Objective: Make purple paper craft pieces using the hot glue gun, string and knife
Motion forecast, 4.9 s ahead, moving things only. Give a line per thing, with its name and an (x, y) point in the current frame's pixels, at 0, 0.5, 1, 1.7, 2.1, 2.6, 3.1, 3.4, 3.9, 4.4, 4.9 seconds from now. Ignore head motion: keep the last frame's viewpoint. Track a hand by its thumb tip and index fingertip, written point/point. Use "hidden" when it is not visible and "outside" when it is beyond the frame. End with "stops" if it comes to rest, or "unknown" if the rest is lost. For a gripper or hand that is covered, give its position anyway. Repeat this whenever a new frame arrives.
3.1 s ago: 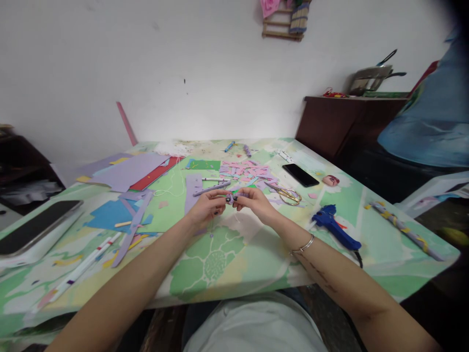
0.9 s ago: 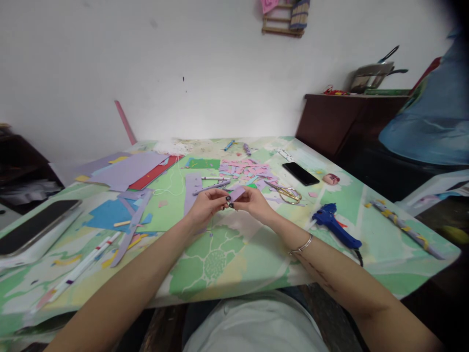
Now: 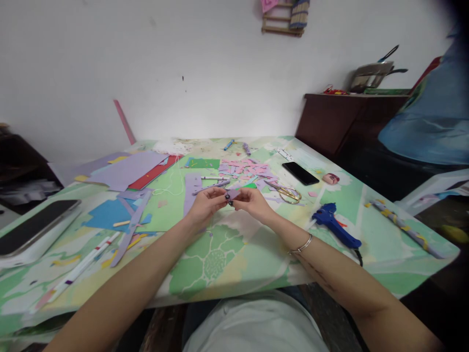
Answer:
left hand: (230, 196)/(226, 193) (231, 198)/(228, 194) (232, 200)/(227, 195) (233, 203)/(234, 194) (234, 204)/(235, 197) (232, 201)/(231, 198) (230, 197)/(227, 194) (231, 198)/(229, 195) (232, 198)/(231, 196) (232, 198)/(231, 198) (233, 206)/(230, 202)

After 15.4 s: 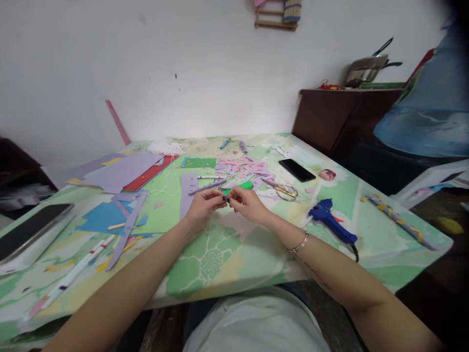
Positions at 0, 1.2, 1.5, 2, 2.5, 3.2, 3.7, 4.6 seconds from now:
right hand: (230, 201)/(229, 202) (233, 200)/(232, 202) (233, 200)/(232, 203) (230, 200)/(231, 197) (227, 200)/(230, 196) (228, 198)/(230, 195) (226, 198)/(229, 199) (333, 227)/(336, 223)

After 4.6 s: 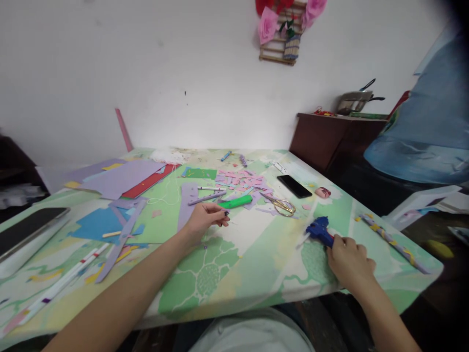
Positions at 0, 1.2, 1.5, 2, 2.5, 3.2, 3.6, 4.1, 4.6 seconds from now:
blue hot glue gun: (322, 233) (268, 233) (265, 234) (264, 235) (264, 235) (264, 236) (264, 236) (264, 235) (268, 236)
left hand: (229, 212)/(226, 214) (231, 217)/(230, 221) (233, 221)/(233, 223) stops
right hand: (329, 245)/(331, 241) (262, 246)/(261, 251) (260, 248)/(263, 260) (260, 248)/(266, 262) (260, 248)/(266, 262) (260, 249)/(268, 266) (260, 249)/(268, 266) (260, 248)/(268, 266) (262, 248)/(266, 262)

